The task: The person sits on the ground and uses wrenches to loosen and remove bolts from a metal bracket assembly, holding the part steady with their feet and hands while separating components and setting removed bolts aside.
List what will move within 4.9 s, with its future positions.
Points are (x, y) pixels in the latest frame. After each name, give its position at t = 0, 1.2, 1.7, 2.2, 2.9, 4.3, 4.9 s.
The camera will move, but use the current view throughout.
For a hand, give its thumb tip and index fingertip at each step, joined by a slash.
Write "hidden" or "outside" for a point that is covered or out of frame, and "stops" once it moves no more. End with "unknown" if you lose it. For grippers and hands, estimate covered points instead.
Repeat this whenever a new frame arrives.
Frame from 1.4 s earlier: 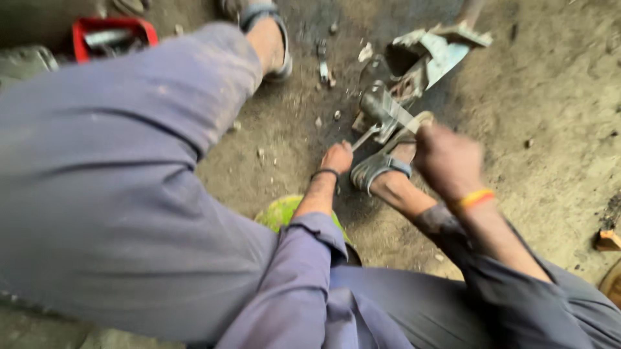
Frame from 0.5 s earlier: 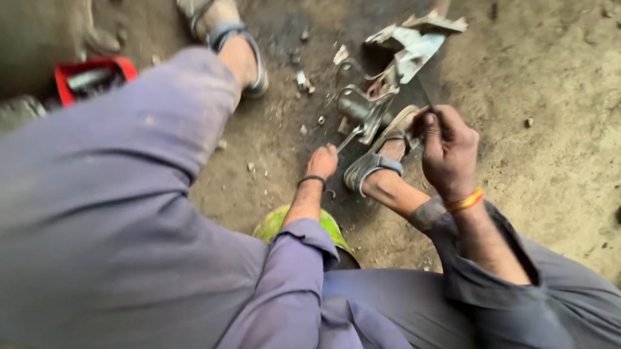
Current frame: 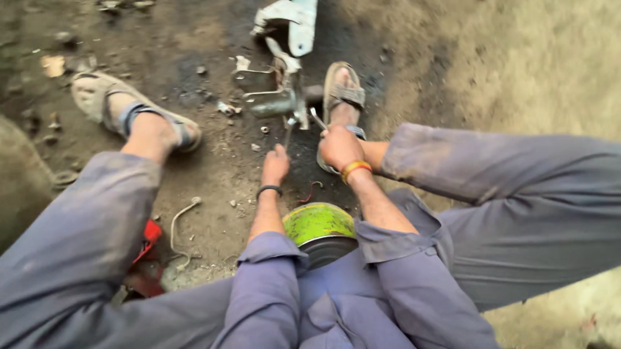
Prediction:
long ring wrench: (287, 139) (272, 146) (273, 146) (273, 146) (270, 146) (278, 159) (267, 141)
open-end wrench: (319, 121) (295, 140) (299, 132) (306, 128) (304, 129) (294, 156) (312, 113)
left hand: (281, 137)/(285, 152) (268, 148)/(275, 167) (269, 150)/(278, 165) (268, 148)/(277, 164) (266, 146)/(273, 162) (273, 142)/(279, 164) (265, 149)/(266, 171)
right hand: (322, 138)/(323, 142) (300, 158)/(302, 145) (297, 150)/(301, 151) (309, 134)/(308, 130) (308, 137)/(308, 130) (287, 165)/(288, 165) (328, 112)/(329, 109)

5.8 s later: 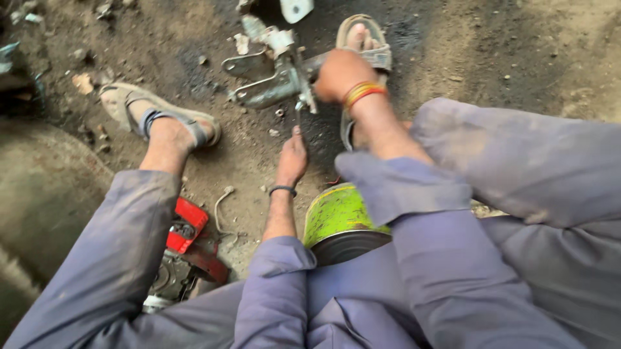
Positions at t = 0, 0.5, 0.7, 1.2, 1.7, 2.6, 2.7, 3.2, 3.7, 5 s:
long ring wrench: (298, 120) (303, 117) (308, 118) (311, 110) (303, 116) (290, 116) (296, 114) (250, 105) (257, 82) (334, 48)
open-end wrench: (316, 85) (322, 87) (326, 90) (344, 93) (325, 98) (325, 93) (326, 82) (325, 79) (331, 83) (326, 77)
left hand: (296, 129)/(300, 149) (302, 125)/(306, 139) (309, 125)/(313, 144) (308, 118)/(322, 136) (303, 124)/(310, 137) (285, 114)/(305, 138) (287, 116)/(311, 138) (266, 113)/(276, 110) (261, 107)/(260, 99) (307, 105)/(299, 95)
right hand: (324, 86)/(330, 82) (333, 88)/(345, 79) (336, 88)/(352, 80) (351, 93)/(365, 99) (335, 97)/(343, 92) (323, 79)/(323, 86) (323, 79)/(321, 77) (320, 84)/(324, 77) (335, 71)/(339, 85) (318, 83)/(323, 90)

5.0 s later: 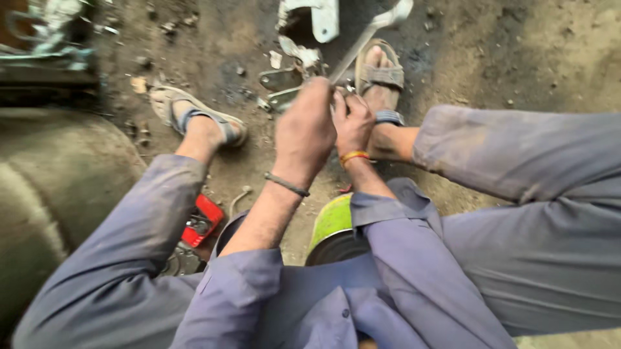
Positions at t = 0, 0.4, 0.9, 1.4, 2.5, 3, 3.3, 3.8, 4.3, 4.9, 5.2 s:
long ring wrench: (353, 53) (338, 86) (320, 67) (260, 52) (272, 70) (275, 68) (279, 70) (283, 72) (288, 72) (294, 69) (344, 51)
open-end wrench: (344, 89) (349, 91) (355, 94) (360, 96) (352, 105) (355, 104) (358, 105) (353, 105) (356, 100) (350, 89) (344, 88)
left hand: (327, 100)/(321, 91) (316, 105)/(315, 98) (314, 104)/(307, 104) (265, 76)/(267, 94) (274, 92)/(274, 112) (277, 93)/(277, 113) (279, 93)/(280, 109) (283, 95)/(284, 108) (285, 95)/(286, 109) (293, 96)/(292, 109) (331, 91)/(321, 92)
right hand: (337, 94)/(341, 101) (333, 94)/(337, 102) (334, 107)/(333, 97) (357, 94)/(361, 91) (349, 102)/(357, 98) (353, 100)/(359, 100) (355, 102)/(361, 100) (349, 102)/(357, 101) (353, 94)/(360, 98) (343, 89)/(351, 90) (338, 92)/(343, 97)

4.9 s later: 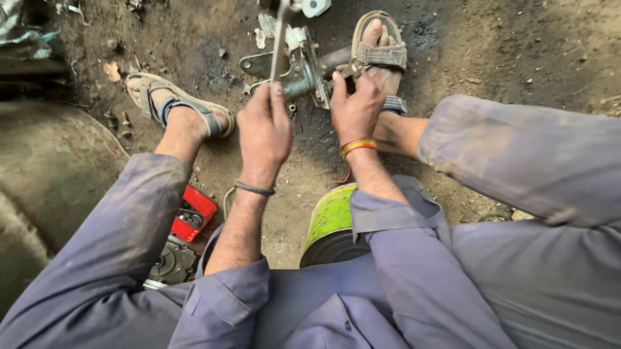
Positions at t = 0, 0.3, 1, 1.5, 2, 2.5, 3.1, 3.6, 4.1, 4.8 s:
long ring wrench: (278, 53) (334, 32) (292, 34) (330, 67) (337, 70) (308, 114) (341, 109) (344, 104) (342, 115) (335, 115)
open-end wrench: (345, 73) (338, 71) (332, 73) (338, 75) (344, 77) (349, 78) (362, 79) (362, 90) stops
metal bracket assembly with tube: (301, 71) (301, 71) (301, 71) (301, 71) (301, 71) (300, 70) (315, 63) (316, 60) (315, 62) (309, 63)
left hand: (278, 86)/(278, 100) (320, 82)/(308, 82) (295, 85)/(293, 83) (322, 91)/(309, 96) (326, 89)/(315, 93) (296, 125)/(309, 142) (329, 123)/(342, 133) (330, 117)/(344, 127) (339, 129)/(342, 143) (332, 125)/(340, 141)
right hand: (337, 73)/(346, 73) (332, 76)/(338, 81) (325, 78)/(329, 86) (326, 81)/(330, 86) (326, 84)/(335, 86) (350, 76)/(356, 84) (362, 81)/(366, 92) (358, 78)/(364, 100) (355, 113)/(372, 107) (349, 108)/(366, 102)

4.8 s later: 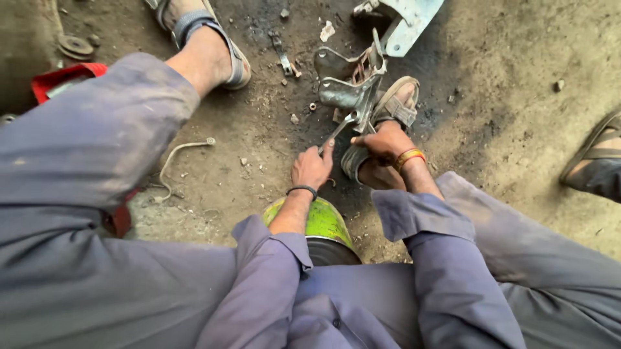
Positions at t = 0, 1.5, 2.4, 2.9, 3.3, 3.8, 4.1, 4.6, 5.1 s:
long ring wrench: (334, 135) (350, 145) (330, 128) (334, 129) (330, 130) (329, 135) (326, 133) (330, 129) (331, 128)
open-end wrench: (372, 129) (383, 73) (382, 75) (377, 76) (377, 75) (373, 75) (373, 66) (380, 104) (416, 74)
metal bracket assembly with tube: (356, 85) (348, 88) (347, 87) (344, 88) (337, 88) (334, 83) (331, 80) (333, 65) (333, 65)
left hand: (332, 142)/(321, 157) (356, 130)/(357, 131) (323, 125)/(319, 143) (324, 133)/(325, 149) (325, 133)/(325, 144) (328, 144)/(317, 164) (326, 143)/(310, 163) (332, 134)/(314, 155) (330, 132)/(315, 154)
right hand: (353, 138)/(366, 141) (359, 109)/(367, 119) (359, 108)/(359, 118) (364, 105)/(360, 115) (360, 105)/(357, 115) (358, 102)/(355, 112) (370, 79)/(377, 85) (389, 87)/(381, 90) (435, 57)/(424, 57)

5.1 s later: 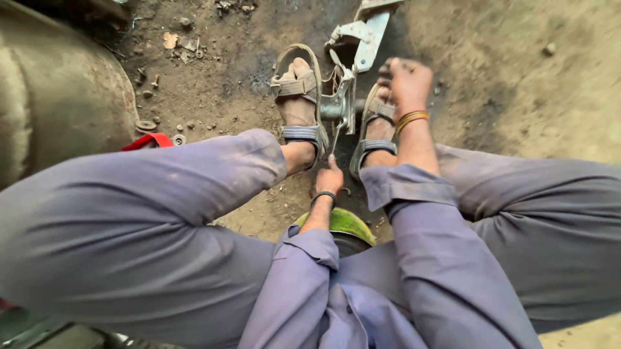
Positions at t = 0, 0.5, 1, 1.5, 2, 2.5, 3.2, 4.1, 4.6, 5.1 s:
long ring wrench: (335, 143) (335, 142) (342, 144) (327, 147) (338, 149) (337, 156) (337, 155) (335, 156) (335, 175) (334, 167)
open-end wrench: (385, 76) (386, 77) (387, 79) (368, 87) (368, 87) (364, 90) (364, 91) (355, 91) stops
metal bracket assembly with tube: (339, 99) (339, 99) (364, 99) (364, 101) (351, 108) (342, 111) (338, 112) (324, 108) (327, 136) (323, 131)
left hand: (333, 146)/(329, 171) (333, 151)/(337, 168) (336, 155)/(340, 172) (334, 150)/(339, 166) (332, 163)/(341, 177) (323, 168)/(327, 177) (325, 165)/(330, 180) (334, 170)/(330, 193) (334, 186)/(333, 214) (333, 179)/(334, 212)
right hand: (394, 58)/(387, 61) outside (370, 76)/(391, 80) (362, 100)/(370, 109) (357, 93)/(366, 115) (356, 96)/(364, 115) (353, 96)/(364, 114) (350, 103)/(355, 97) (353, 110)/(360, 96) (352, 104)/(360, 91)

